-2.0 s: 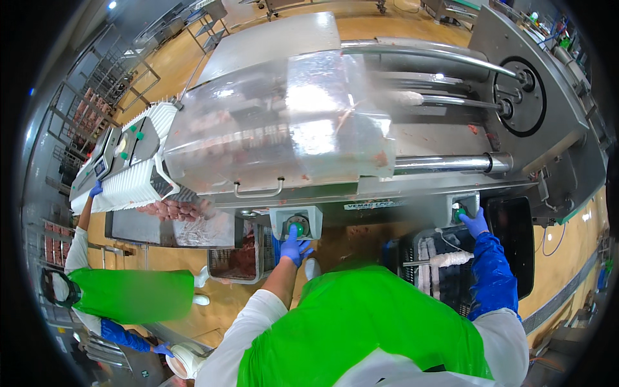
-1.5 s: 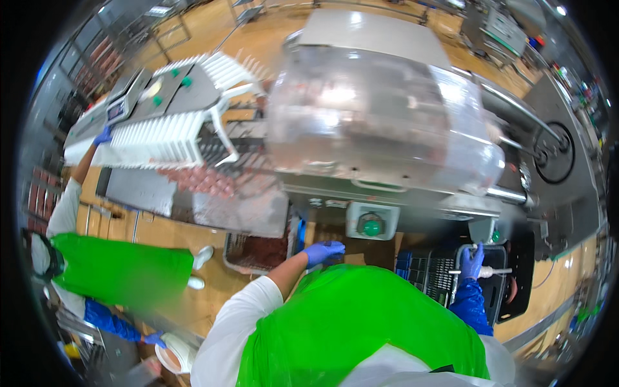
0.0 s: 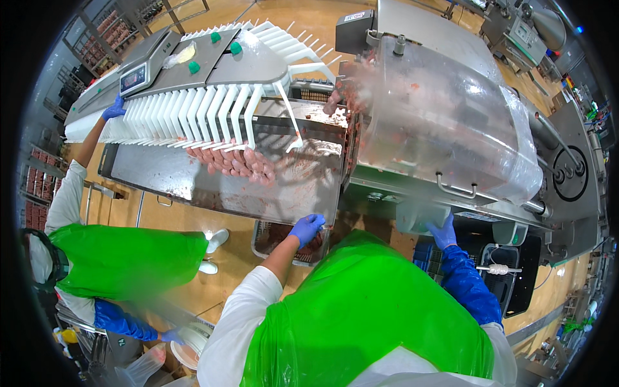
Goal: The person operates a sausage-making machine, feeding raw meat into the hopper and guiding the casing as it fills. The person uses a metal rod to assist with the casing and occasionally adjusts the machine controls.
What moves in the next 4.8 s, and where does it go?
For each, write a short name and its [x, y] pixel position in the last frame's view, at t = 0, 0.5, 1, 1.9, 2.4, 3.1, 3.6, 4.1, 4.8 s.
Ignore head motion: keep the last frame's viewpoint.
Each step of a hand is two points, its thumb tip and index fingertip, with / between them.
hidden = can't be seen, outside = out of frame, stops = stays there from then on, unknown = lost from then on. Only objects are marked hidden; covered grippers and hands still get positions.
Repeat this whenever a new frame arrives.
metal rod: [498, 269] [498, 269] [498, 269] [496, 270] [504, 276] [479, 286] [468, 275] [471, 263] [483, 256]
bunched white sausage casing: [498, 269] [498, 269] [498, 269] [492, 270] [496, 302] [485, 304] [480, 291] [488, 287] [516, 298]
left hand: [323, 219]/[323, 220] [320, 216]/[320, 215] [316, 194]/[317, 194] [339, 227]/[337, 224] [490, 266]/[513, 250] [449, 237]/[450, 235] [451, 262]/[458, 256] [451, 273]/[460, 235] [472, 229]/[458, 246]
right hand: [427, 224]/[447, 209] [421, 224]/[445, 208] [438, 240]/[445, 231] [472, 268]/[466, 271] [483, 330]/[483, 330] [478, 325]/[481, 319] [486, 310]/[489, 306] [497, 310]/[500, 306] [499, 307]/[502, 303]

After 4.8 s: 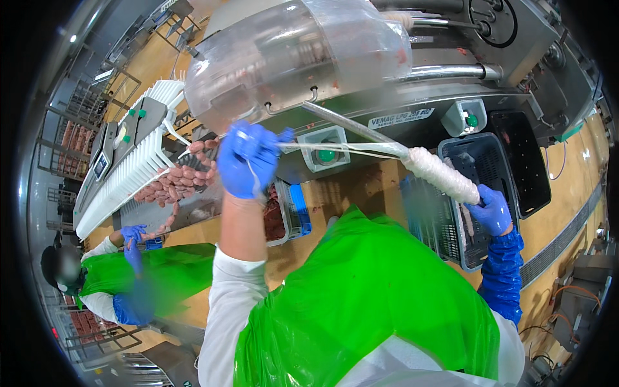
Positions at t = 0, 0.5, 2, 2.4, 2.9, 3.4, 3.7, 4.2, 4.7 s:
metal rod: [399, 152] [398, 162] [387, 155] [389, 157] [401, 153] [397, 162] [395, 154] [373, 186] [359, 170]
bunched white sausage casing: [441, 175] [454, 186] [445, 169] [444, 167] [462, 172] [452, 177] [450, 170] [414, 185] [410, 168]
left hand: [238, 130]/[242, 150] [196, 73]/[202, 86] [376, 165]/[364, 148] [379, 164]/[370, 149] [330, 151]/[320, 137] [348, 167]/[341, 152] [360, 163]/[353, 145] [352, 193]/[340, 182] [358, 180]/[345, 169]
right hand: [468, 203]/[472, 197] [474, 212]/[476, 204] [483, 188]/[484, 177] [482, 185]/[481, 174] [494, 195]/[494, 183] [488, 198]/[486, 187] [485, 196]/[483, 184] [457, 196]/[454, 179] [459, 182]/[453, 169]

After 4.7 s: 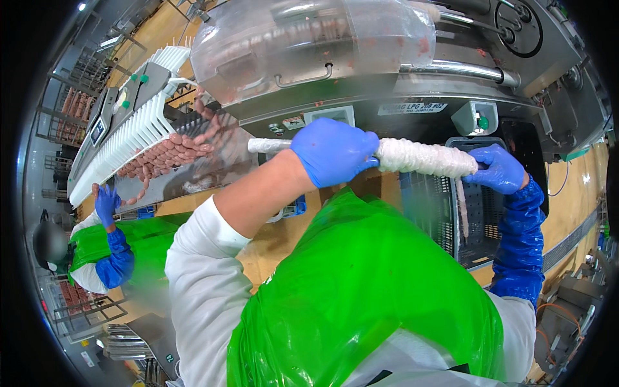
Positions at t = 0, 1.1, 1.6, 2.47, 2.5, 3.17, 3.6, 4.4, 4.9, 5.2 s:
metal rod: [373, 153] [393, 132] [404, 110] [416, 117] [416, 118] [417, 180] [454, 146] [424, 135] [402, 119] [413, 80]
bunched white sausage casing: [427, 159] [452, 161] [454, 160] [461, 164] [461, 164] [471, 209] [480, 192] [446, 191] [440, 161] [455, 104]
stringy scrap of casing: hidden [305, 99] [334, 62] [383, 87] [385, 91] [279, 185] outside outside stops
left hand: [368, 164]/[356, 150] [389, 178]/[394, 154] [396, 149]/[400, 145] [384, 102]/[384, 71] [389, 107]/[392, 76] [293, 150]/[280, 145] unknown
right hand: [469, 181]/[464, 167] [484, 197]/[477, 184] [478, 203]/[466, 194] [484, 207]/[473, 198] [484, 206]/[474, 197] [497, 236]/[494, 226] [495, 229]/[490, 223] [454, 233]/[454, 228] [462, 201]/[462, 196] [488, 155]/[486, 143]

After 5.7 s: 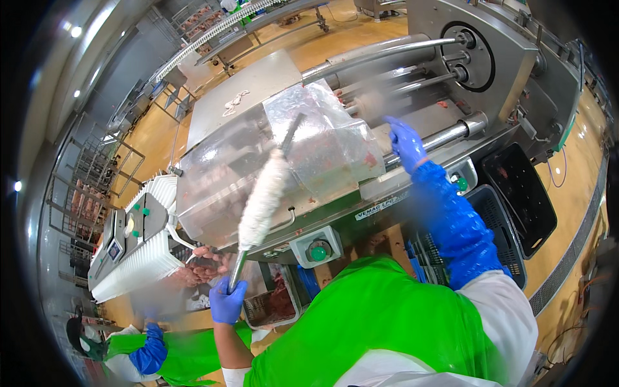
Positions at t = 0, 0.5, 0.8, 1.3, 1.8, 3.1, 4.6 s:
metal rod: [263, 201] [199, 199] [215, 189] [246, 177] [310, 209] [228, 133] [229, 134]
bunched white sausage casing: [263, 201] [199, 199] [215, 189] [246, 174] [317, 199] [247, 121] [233, 129]
left hand: [242, 283]/[235, 290] [214, 286]/[213, 290] [223, 276]/[221, 272] [236, 268]/[235, 264] [273, 267]/[265, 253] [219, 142]/[216, 136] [216, 146]/[214, 135]
right hand: [394, 123]/[384, 121] [376, 109]/[373, 110] [378, 108]/[374, 107] [395, 101]/[387, 93] [366, 120]/[358, 112] [307, 93]/[305, 81] [255, 121]/[246, 112]

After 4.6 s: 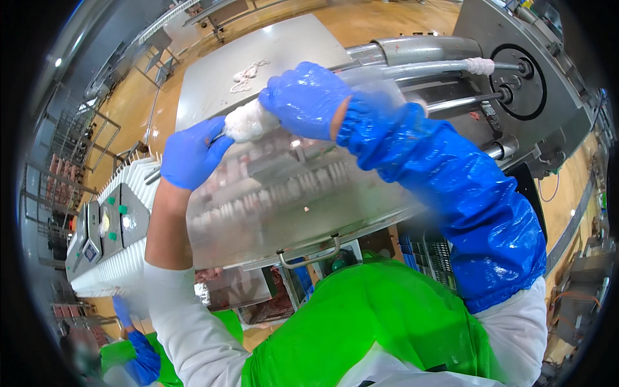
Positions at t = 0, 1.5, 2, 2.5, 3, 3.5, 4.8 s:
metal rod: [247, 124] [235, 130] [225, 134] [235, 130] [238, 126] [235, 127] [229, 124]
bunched white sausage casing: [255, 119] [343, 82] [375, 76] [447, 67] [462, 65] [456, 66] [478, 65]
right hand: [291, 110]/[279, 95] [370, 87]/[363, 71] [248, 128]/[241, 118] [427, 73]/[419, 51] [366, 83]/[364, 74] [315, 104]/[316, 92] [459, 84]/[459, 76]

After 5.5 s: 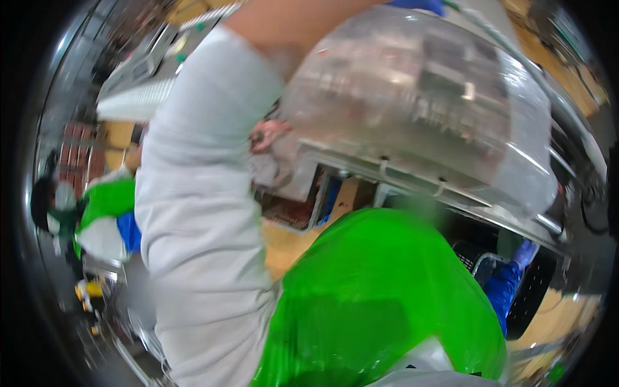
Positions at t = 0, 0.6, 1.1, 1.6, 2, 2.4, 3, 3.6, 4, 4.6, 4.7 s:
metal rod: [462, 10] [410, 23] [401, 29] [407, 30] [398, 28] outside [549, 155] [519, 267] [512, 282] hidden hidden
bunched white sausage casing: [590, 147] [590, 147] [590, 147] [584, 145] [583, 147] [592, 160] stops
left hand: [431, 16]/outside [395, 29]/[387, 9] [392, 39]/[384, 17] [397, 39]/[390, 18] [352, 21]/[347, 6] outside [537, 143]/[540, 120] [538, 266]/[558, 263] [538, 149]/[552, 127] [482, 222]/[495, 206] [460, 229]/[474, 212]
right hand: [523, 240]/[527, 238] [510, 232]/[520, 241] [530, 218]/[543, 215] [552, 115]/[557, 113] [559, 123]/[564, 119] [578, 184]/[602, 180] [523, 237]/[519, 235] [508, 301]/[511, 300] [505, 308]/[512, 307] [488, 140]/[495, 118] [482, 140]/[485, 122]

